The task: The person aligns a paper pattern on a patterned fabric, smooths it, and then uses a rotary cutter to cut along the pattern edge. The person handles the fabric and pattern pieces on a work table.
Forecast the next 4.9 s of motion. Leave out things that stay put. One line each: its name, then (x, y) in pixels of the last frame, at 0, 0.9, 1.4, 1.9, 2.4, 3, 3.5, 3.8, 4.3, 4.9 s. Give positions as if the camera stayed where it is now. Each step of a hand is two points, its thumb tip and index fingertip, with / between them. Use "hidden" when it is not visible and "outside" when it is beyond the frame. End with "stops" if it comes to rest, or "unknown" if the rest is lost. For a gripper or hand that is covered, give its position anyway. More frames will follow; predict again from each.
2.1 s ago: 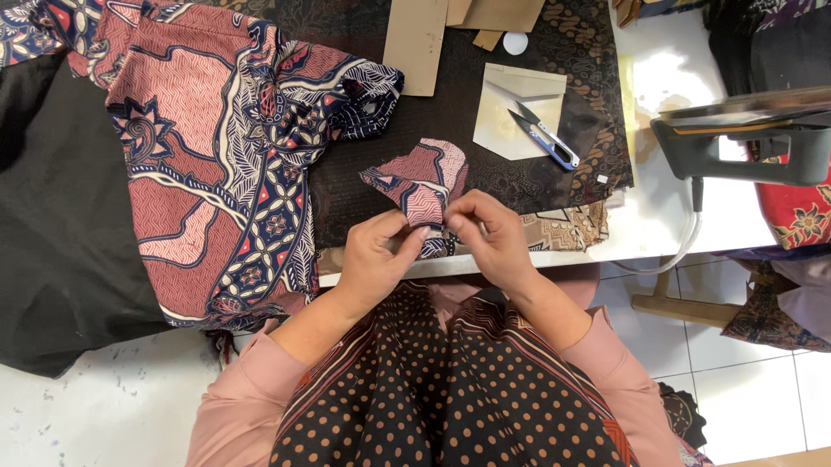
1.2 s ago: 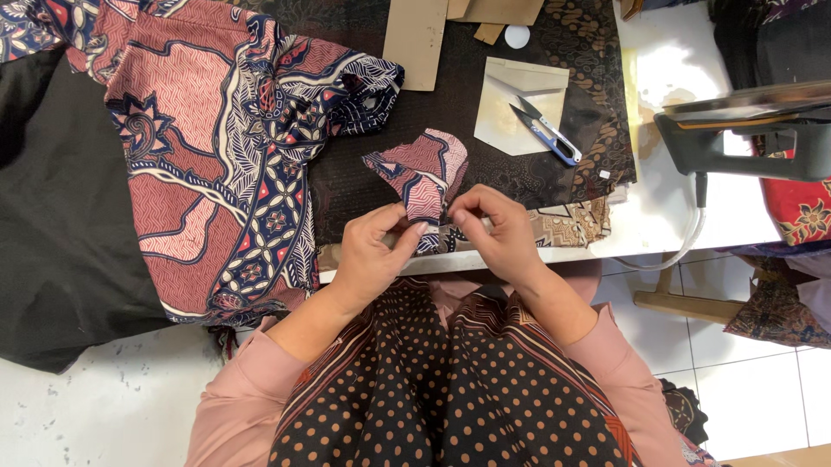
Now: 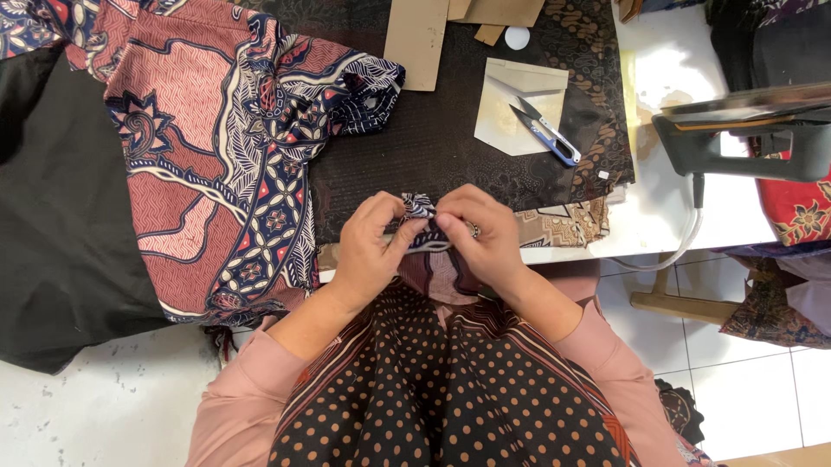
small pink and navy batik fabric piece: (428, 246) (426, 228) (424, 224) (426, 234) (420, 230) (415, 231) (419, 234) (420, 234) (427, 237) (436, 232)
blue-handled thread snips: (545, 131) (545, 131) (545, 131) (533, 105) (446, 201) (436, 220) (443, 221) (445, 220) (453, 218) (469, 193)
left hand: (424, 221)/(405, 218) (417, 217)/(416, 215) (428, 219)/(415, 225) (407, 211)/(406, 204) (415, 219)/(404, 216) (417, 219)/(413, 214) (422, 221)/(414, 217) (424, 221)/(416, 215) (428, 224)/(421, 220) (435, 234)/(430, 223)
right hand: (440, 217)/(439, 214) (437, 205)/(437, 199) (439, 199)/(441, 204) (544, 122)/(549, 99) (432, 216)/(442, 203) (441, 237)/(435, 207) (444, 241)/(436, 206) (445, 240)/(437, 205) (448, 232)/(442, 209) (447, 204)/(448, 209)

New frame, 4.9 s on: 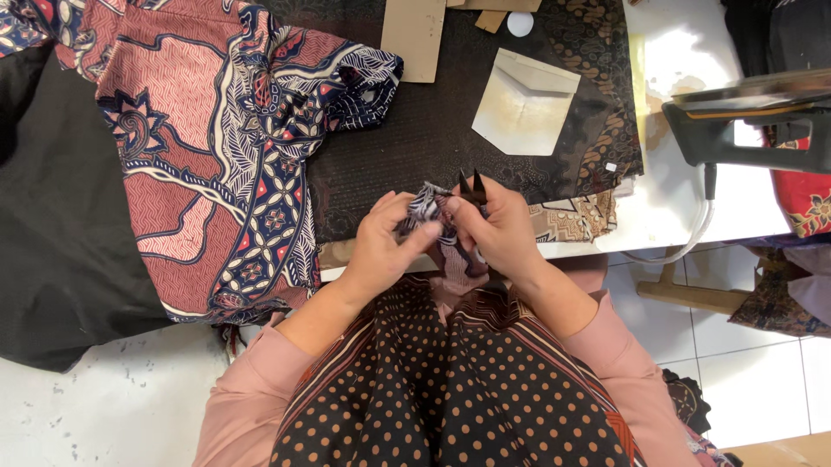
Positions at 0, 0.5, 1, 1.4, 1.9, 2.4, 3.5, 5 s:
blue-handled thread snips: (474, 195) (462, 225) (463, 226) (464, 231) (467, 230) (484, 227) (466, 229) (500, 208)
left hand: (439, 233)/(433, 221) (435, 221)/(431, 211) (433, 221)/(434, 212) (434, 224)/(434, 217) (439, 228)/(438, 220) (438, 230)/(438, 222) (440, 228)/(438, 224) (424, 217)/(433, 211)
right hand: (451, 202)/(452, 207) (459, 239)/(452, 208) (459, 241)/(449, 210) (461, 246)/(448, 215) (462, 240)/(453, 217) (464, 236)/(456, 220) (460, 243)/(451, 211) (478, 219)/(478, 234)

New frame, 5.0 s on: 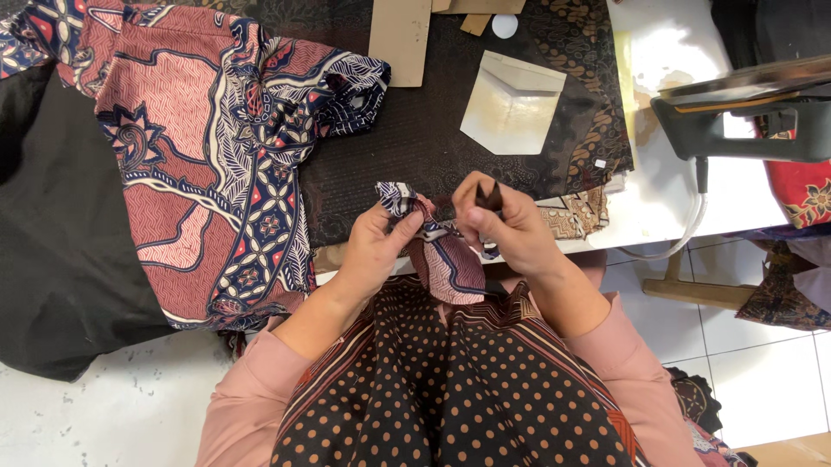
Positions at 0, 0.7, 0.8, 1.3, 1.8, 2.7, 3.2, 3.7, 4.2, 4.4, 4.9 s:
small pink and navy batik fabric piece: (436, 244) (437, 239) (437, 240) (435, 237) (436, 238) (442, 241) (436, 238) (436, 237) (440, 243) (440, 246) (434, 225)
blue-handled thread snips: (488, 202) (470, 208) (460, 221) (455, 224) (456, 223) (466, 211) (467, 222) (459, 224) (460, 221) (460, 213) (469, 210)
left hand: (419, 216)/(428, 209) (425, 216)/(426, 214) (427, 219)/(426, 217) (430, 220)/(431, 220) (430, 220)/(431, 219) (441, 227)/(437, 201) (429, 222)/(430, 218) (435, 224)/(437, 221) (440, 227)/(439, 228) (440, 225)/(441, 226) (448, 231)/(442, 203)
right hand: (470, 215)/(472, 230) (461, 220)/(455, 198) (459, 234)/(452, 206) (453, 238)/(445, 210) (451, 235)/(442, 208) (450, 215)/(453, 208) (465, 231)/(453, 204) (456, 236)/(446, 212) (456, 232)/(450, 212) (458, 224)/(456, 206) (454, 213)/(456, 207)

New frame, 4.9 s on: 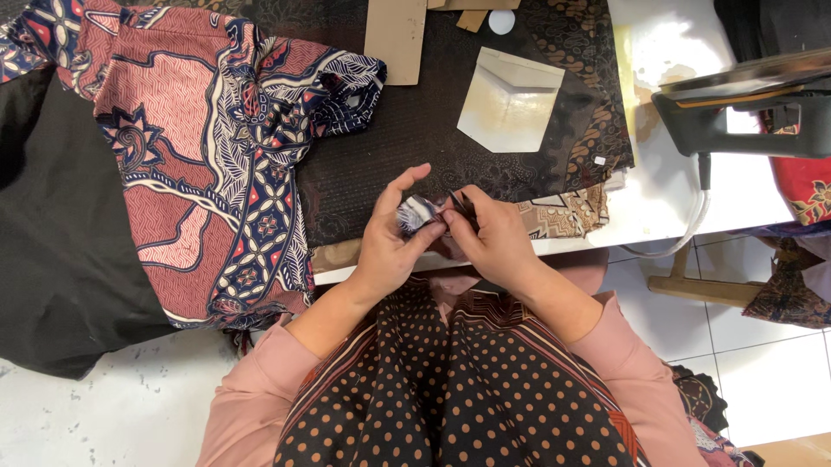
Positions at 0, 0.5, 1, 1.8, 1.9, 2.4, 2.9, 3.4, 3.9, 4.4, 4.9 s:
small pink and navy batik fabric piece: (428, 226) (435, 239) (434, 240) (436, 242) (436, 241) (436, 243) (440, 244) (436, 242) stops
blue-handled thread snips: (464, 210) (460, 225) (456, 224) (456, 224) (457, 223) (457, 225) (460, 222) (481, 218) (476, 205) (499, 203) (475, 217)
left hand: (443, 232)/(437, 204) (433, 224)/(434, 218) (434, 226)/(436, 219) (435, 225)/(437, 221) (434, 224)/(436, 219) (437, 225)/(439, 223) (442, 229)/(443, 230) (432, 221)/(436, 208) (425, 222)/(430, 203) (416, 216)/(433, 203) (414, 214)/(428, 205)
right hand: (449, 213)/(451, 207) (459, 233)/(451, 208) (456, 237)/(446, 211) (456, 236)/(447, 211) (457, 237)/(448, 212) (456, 238)/(450, 211) (457, 233)/(455, 214) (462, 222)/(461, 210) (453, 212)/(454, 214) (470, 211)/(468, 206) (456, 219)/(456, 218)

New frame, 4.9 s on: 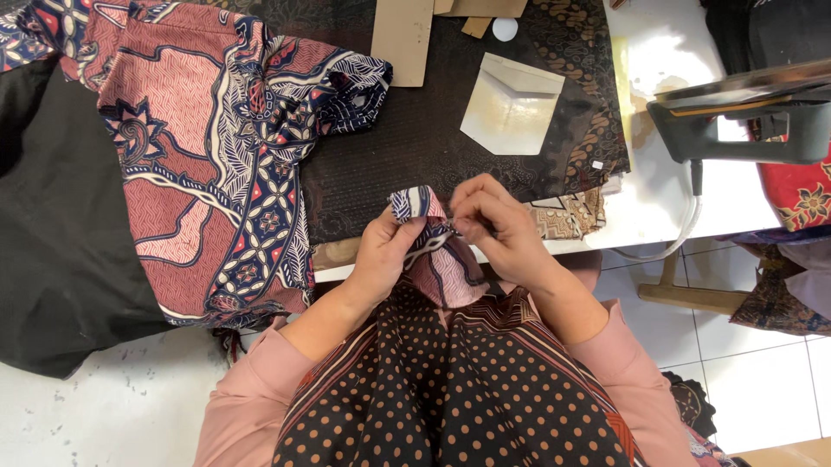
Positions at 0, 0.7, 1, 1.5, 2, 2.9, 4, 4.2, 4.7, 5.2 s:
small pink and navy batik fabric piece: (436, 245) (401, 214) (421, 221) (414, 230) (417, 177) (405, 212) (410, 217) (410, 218) (412, 215) (418, 222)
blue-handled thread snips: (483, 221) (507, 198) hidden hidden hidden hidden (473, 195) (478, 192) (472, 203) (478, 218)
left hand: (420, 217)/(434, 208) (388, 206)/(400, 190) (410, 214)/(417, 209) (404, 218)/(413, 207) (341, 193)/(380, 206) (402, 216)/(403, 235) (416, 232)/(410, 234) (414, 230)/(410, 233) (413, 227)/(415, 226) (409, 217)/(418, 233)
right hand: (464, 222)/(464, 221) (487, 194)/(496, 180) (436, 213)/(434, 203) (429, 196)/(427, 185) (436, 217)/(431, 213) (427, 216)/(423, 206) (447, 198)/(446, 206) (452, 195)/(456, 204) (449, 203)/(449, 206) (450, 223)/(450, 223)

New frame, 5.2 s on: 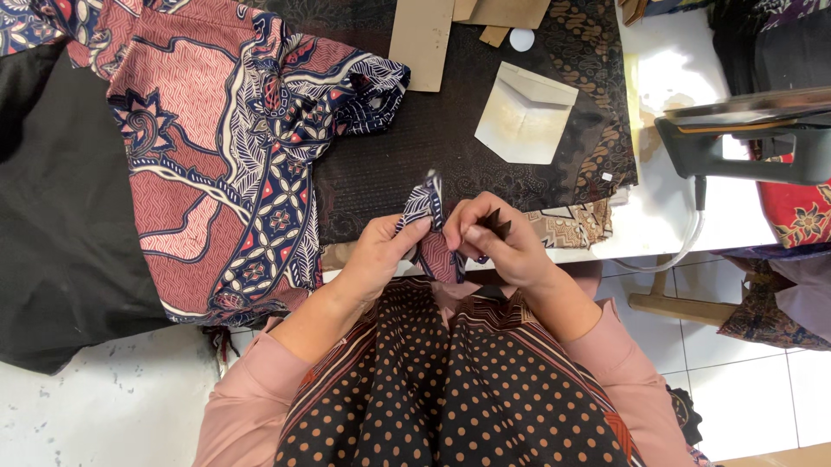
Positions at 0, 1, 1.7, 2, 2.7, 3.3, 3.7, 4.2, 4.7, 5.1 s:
small pink and navy batik fabric piece: (432, 230) (427, 209) (431, 199) (454, 185) (449, 252) (434, 197) (423, 219) (421, 224) (391, 220) (432, 213)
blue-handled thread snips: (493, 227) (471, 190) hidden hidden (466, 221) (531, 190) (515, 204) (494, 220) (549, 158) (477, 192)
left hand: (422, 224)/(430, 240) (384, 199)/(411, 187) (423, 197)/(430, 195) (412, 197)/(422, 197) (426, 229)/(417, 193) (422, 198)/(414, 207) (429, 208)/(422, 208) (419, 211)/(426, 208) (387, 206)/(399, 205) (422, 207)/(405, 185)
right hand: (465, 231)/(466, 231) (442, 189)/(454, 183) (454, 209)/(457, 206) (469, 174)/(491, 181) (455, 238)/(446, 223) (486, 181)/(488, 181) (444, 213)/(447, 212) (464, 222)/(464, 234) (519, 163)/(528, 157) (440, 203)/(442, 193)

